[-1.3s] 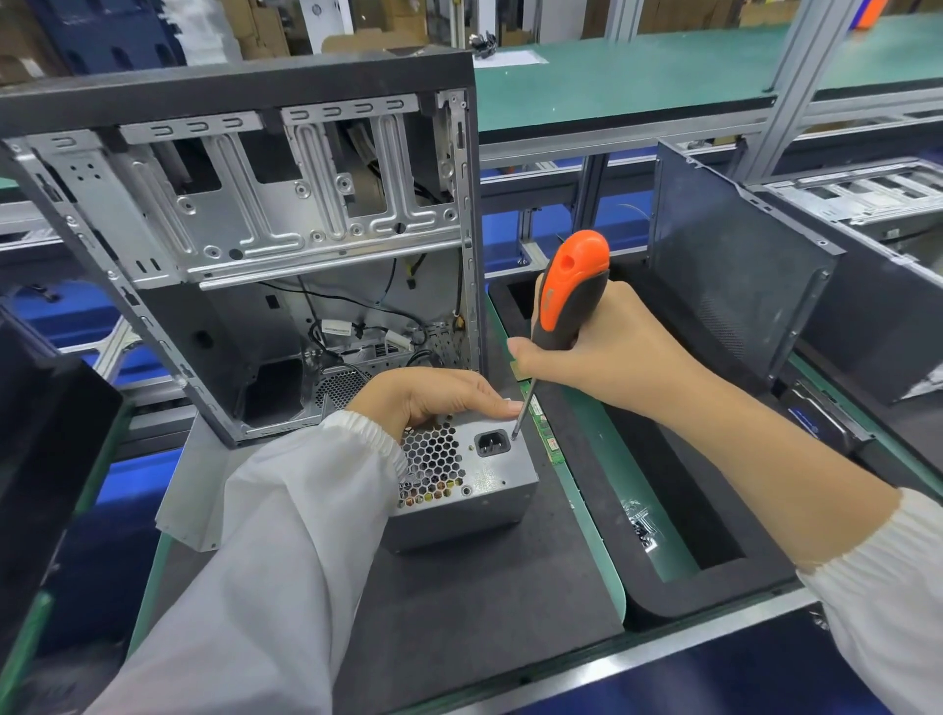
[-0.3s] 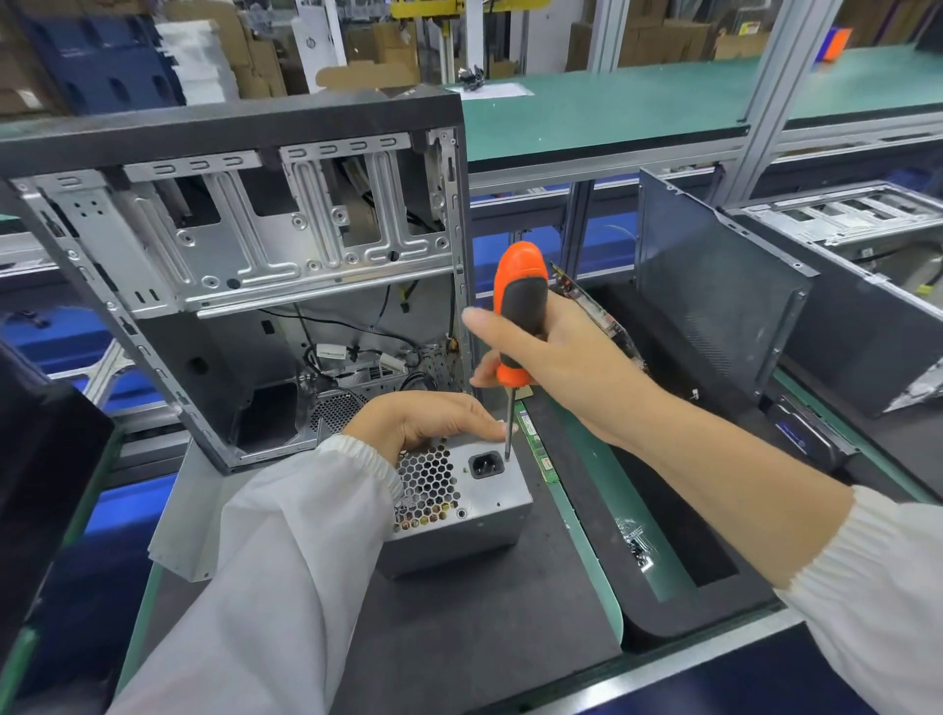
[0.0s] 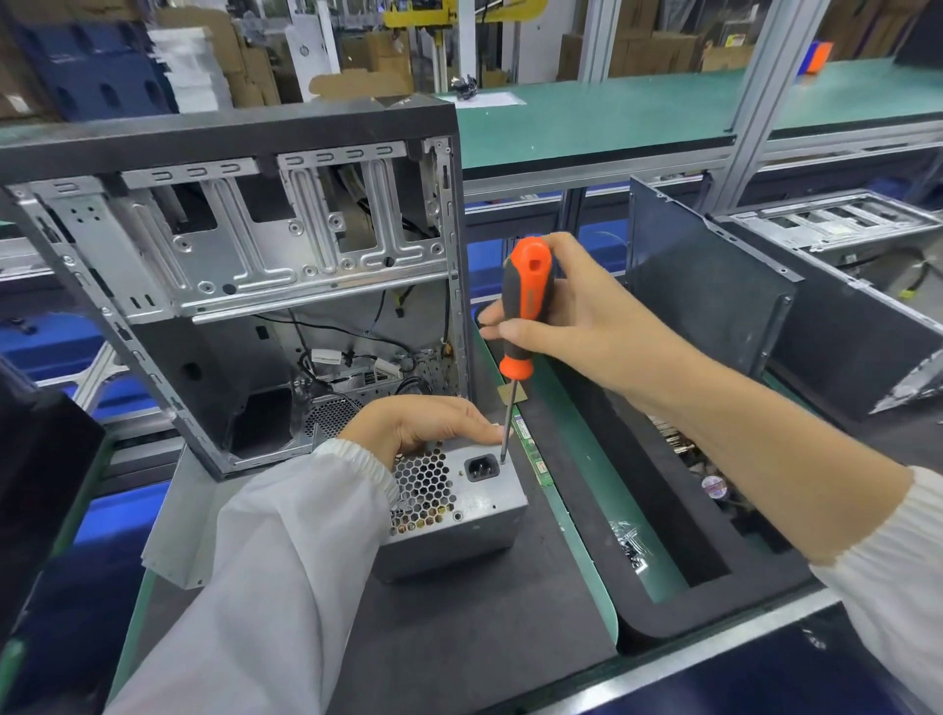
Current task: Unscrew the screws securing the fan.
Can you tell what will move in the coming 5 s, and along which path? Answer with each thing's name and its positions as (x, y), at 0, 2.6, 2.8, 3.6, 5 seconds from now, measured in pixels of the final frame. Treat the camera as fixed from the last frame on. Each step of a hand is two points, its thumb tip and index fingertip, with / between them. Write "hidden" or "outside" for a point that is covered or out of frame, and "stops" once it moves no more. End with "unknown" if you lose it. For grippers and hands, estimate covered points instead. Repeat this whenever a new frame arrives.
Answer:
orange and black screwdriver: (523, 317) hidden hidden (564, 365) (448, 442)
small silver screw: (502, 461) hidden hidden (491, 434) hidden
left hand: (505, 435)/(482, 465) (511, 439)/(477, 459) (512, 437)/(478, 458) (498, 404)/(505, 425) (195, 643)/(228, 622)

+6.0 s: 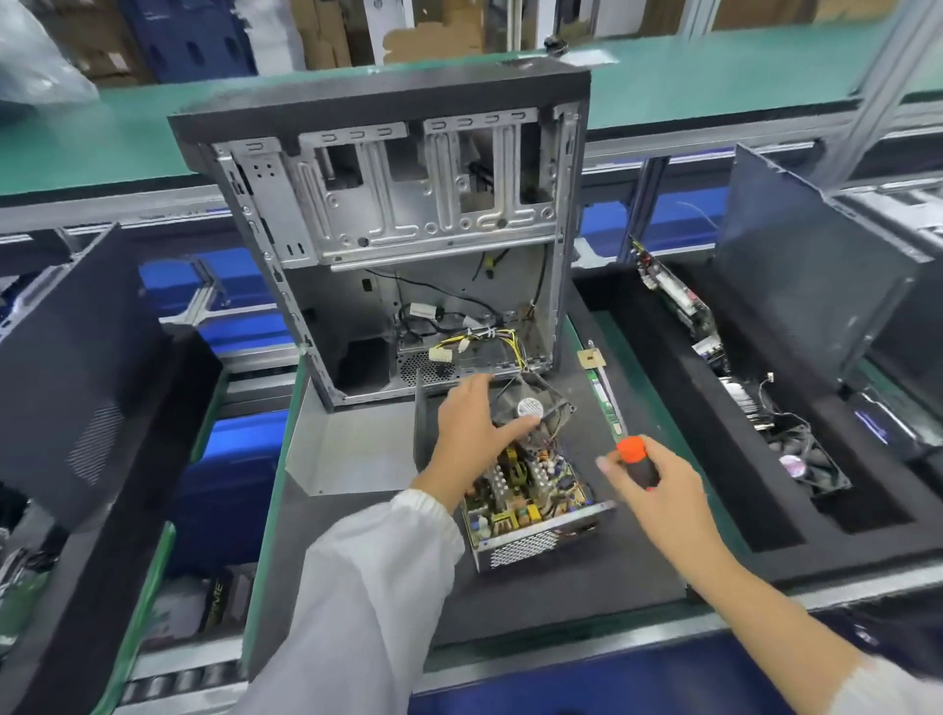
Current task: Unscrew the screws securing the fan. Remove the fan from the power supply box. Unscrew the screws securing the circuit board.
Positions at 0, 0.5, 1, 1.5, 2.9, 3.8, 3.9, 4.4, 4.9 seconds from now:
orange and black screwdriver: (632, 451) (605, 487) (591, 481) (600, 481) (515, 402) (452, 411) stops
metal power supply box: (525, 498) (534, 497) (540, 499) (540, 501) (510, 483) stops
small dusty black fan: (530, 411) (563, 396) (564, 408) (564, 411) (375, 413) (361, 414) stops
left hand: (535, 416)/(495, 378) (568, 393)/(540, 396) (559, 414)/(532, 407) (560, 416)/(539, 411) (368, 395)/(346, 379) (422, 497)/(425, 491) (423, 497)/(427, 493) (428, 494)/(430, 489) (428, 491)/(431, 487)
right hand: (597, 464)/(612, 472) (602, 516)/(587, 510) (575, 499)/(599, 501) (580, 496)/(592, 501) (494, 409)/(507, 428) (439, 407)/(448, 399) (438, 411)/(446, 401) (441, 416)/(448, 404) (441, 407)/(446, 400)

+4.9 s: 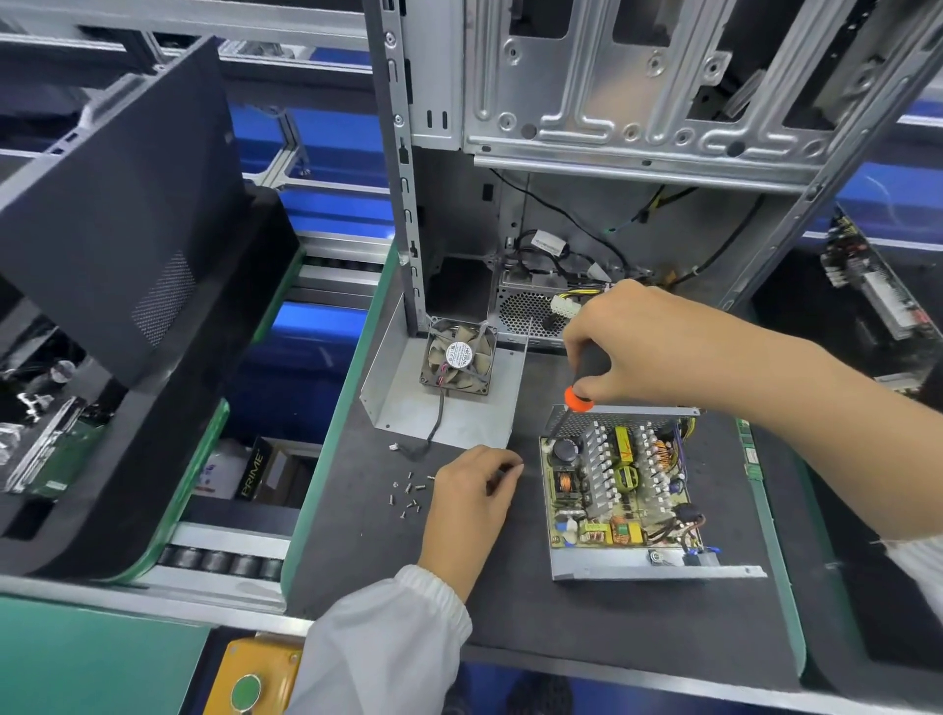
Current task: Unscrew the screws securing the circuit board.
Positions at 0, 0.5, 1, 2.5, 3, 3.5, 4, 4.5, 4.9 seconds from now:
orange and black screwdriver: (581, 395) (570, 392) (593, 338) (587, 384) (588, 392) (591, 389) (584, 387) (589, 392) (582, 395)
left hand: (513, 467)/(518, 463) (532, 426)/(532, 412) (581, 400)/(583, 369) (590, 411)/(610, 387) (587, 406)/(608, 374) (591, 403)/(618, 371) (586, 415)/(610, 383) (586, 409)/(611, 380) (593, 419)/(614, 388)
right hand: (574, 387)/(584, 380) (532, 338)/(580, 332) (544, 373)/(582, 314) (586, 384)/(562, 366) (598, 376)/(550, 364) (603, 374)/(552, 361) (586, 378)/(544, 355) (598, 379)/(545, 356) (574, 373)/(560, 347)

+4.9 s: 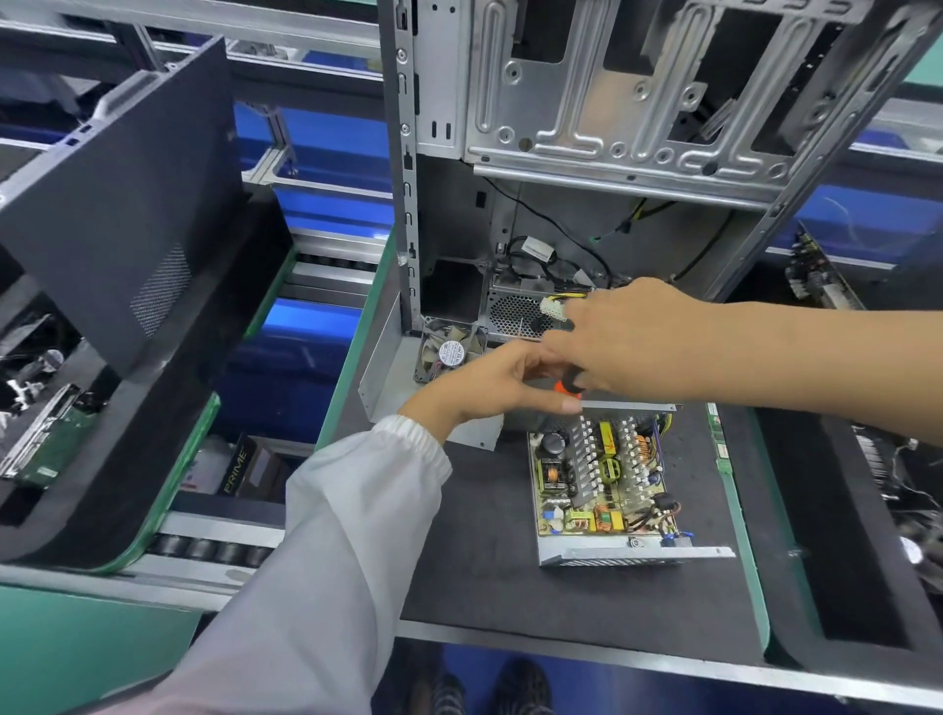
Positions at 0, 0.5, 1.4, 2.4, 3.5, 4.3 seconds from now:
orange and black screwdriver: (569, 386) (578, 388) (605, 375) (706, 416) (703, 417) (672, 424)
left hand: (579, 409)/(598, 381) (574, 409)/(596, 387) (500, 364)/(513, 361) (504, 456)/(531, 440) (502, 474)/(528, 448) (496, 494)/(514, 487)
right hand: (563, 366)/(549, 342) (569, 376)/(555, 346) (629, 353)/(621, 327) (740, 434)/(745, 397) (734, 429)/(724, 405) (726, 437)/(703, 408)

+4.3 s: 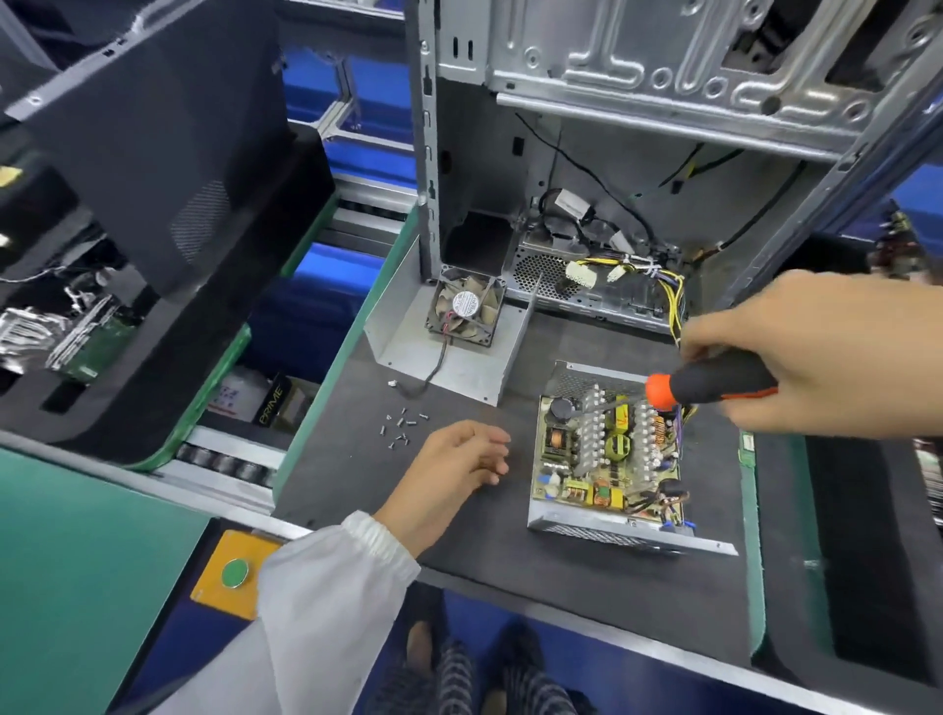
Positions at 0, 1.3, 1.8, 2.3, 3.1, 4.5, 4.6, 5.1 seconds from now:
orange and black screwdriver: (672, 388) (598, 457) (566, 468) (566, 458) (574, 461) (581, 444) (572, 461) (597, 434)
left hand: (490, 448)/(508, 444) (542, 493)/(535, 484) (550, 490)/(544, 486) (555, 480)/(545, 481) (572, 468)/(566, 482) (582, 476)/(563, 483) (592, 478)/(587, 473) (521, 448)/(531, 440)
right hand: (727, 406)/(712, 375) (624, 458)/(619, 436) (536, 475)/(593, 454) (555, 484)/(590, 426) (584, 474)/(557, 401) (565, 507)/(571, 399) (548, 446)/(612, 388) (585, 424)/(620, 398)

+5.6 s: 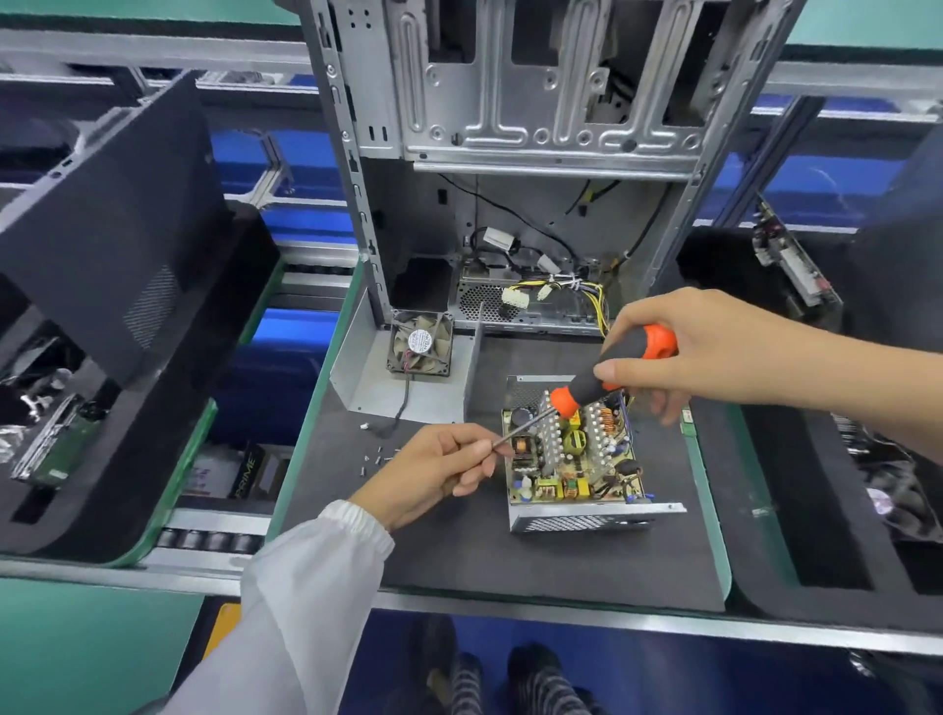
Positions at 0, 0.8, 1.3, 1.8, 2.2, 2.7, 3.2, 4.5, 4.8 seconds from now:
orange and black screwdriver: (575, 394) (765, 392) (736, 407) (738, 408) (710, 408) (700, 424) (699, 444) (714, 434) (717, 411)
left hand: (493, 445)/(512, 453) (655, 426)/(653, 426) (656, 450)/(664, 446) (653, 452)/(664, 448) (680, 472)/(688, 463) (668, 470)/(667, 465) (679, 472)/(684, 466) (688, 472)/(684, 468) (685, 466)/(676, 465)
right hand: (591, 374)/(604, 366) (749, 365)/(768, 371) (718, 401)/(731, 394) (721, 401)/(729, 395) (690, 430)/(692, 401) (659, 412)/(700, 378) (698, 423)/(683, 411) (684, 417)/(712, 375) (703, 445)/(708, 372)

